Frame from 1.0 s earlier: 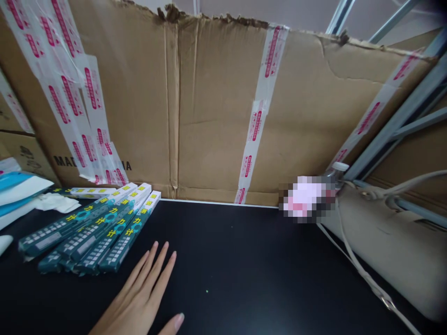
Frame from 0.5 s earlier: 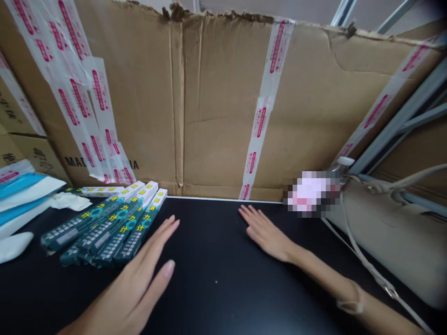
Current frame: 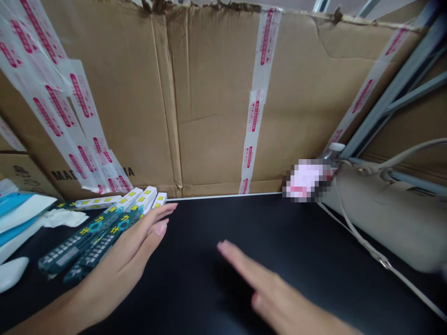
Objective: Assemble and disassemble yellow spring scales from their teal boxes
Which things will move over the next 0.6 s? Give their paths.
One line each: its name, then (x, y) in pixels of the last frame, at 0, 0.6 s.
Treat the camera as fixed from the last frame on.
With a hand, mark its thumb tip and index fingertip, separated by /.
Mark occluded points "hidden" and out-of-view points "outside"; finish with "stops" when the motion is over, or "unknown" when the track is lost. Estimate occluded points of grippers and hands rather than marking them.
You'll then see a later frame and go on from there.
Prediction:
left hand: (165, 225)/(174, 206) (199, 202)/(203, 190)
right hand: (250, 275)/(236, 235) (259, 287)/(242, 235)

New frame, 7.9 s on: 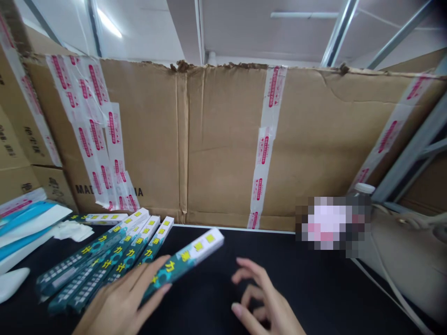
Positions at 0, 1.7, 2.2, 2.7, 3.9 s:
teal and white box: (175, 267) (199, 266) (201, 265) (201, 267) (199, 272)
right hand: (231, 296)/(237, 251) (256, 243)/(256, 267) (248, 251)/(244, 255) (250, 250)/(241, 254) (242, 272)/(241, 267)

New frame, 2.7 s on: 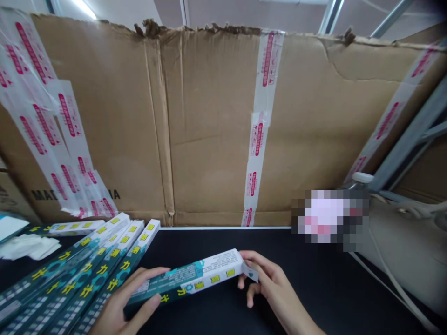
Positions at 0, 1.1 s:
right hand: (244, 258)/(234, 260) (236, 281)/(235, 274)

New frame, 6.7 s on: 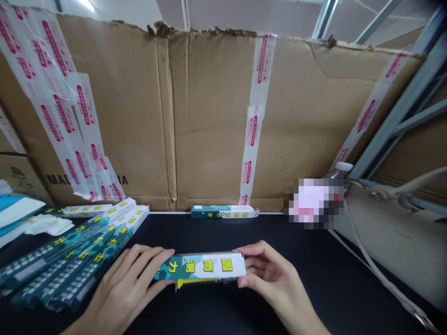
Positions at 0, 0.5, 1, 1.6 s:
left hand: (166, 276)/(171, 253) (158, 266)/(171, 251) (157, 266)/(172, 250) (164, 270)/(169, 248)
right hand: (234, 280)/(240, 258) (240, 295)/(251, 273) (232, 297)/(251, 278) (244, 271)/(241, 251)

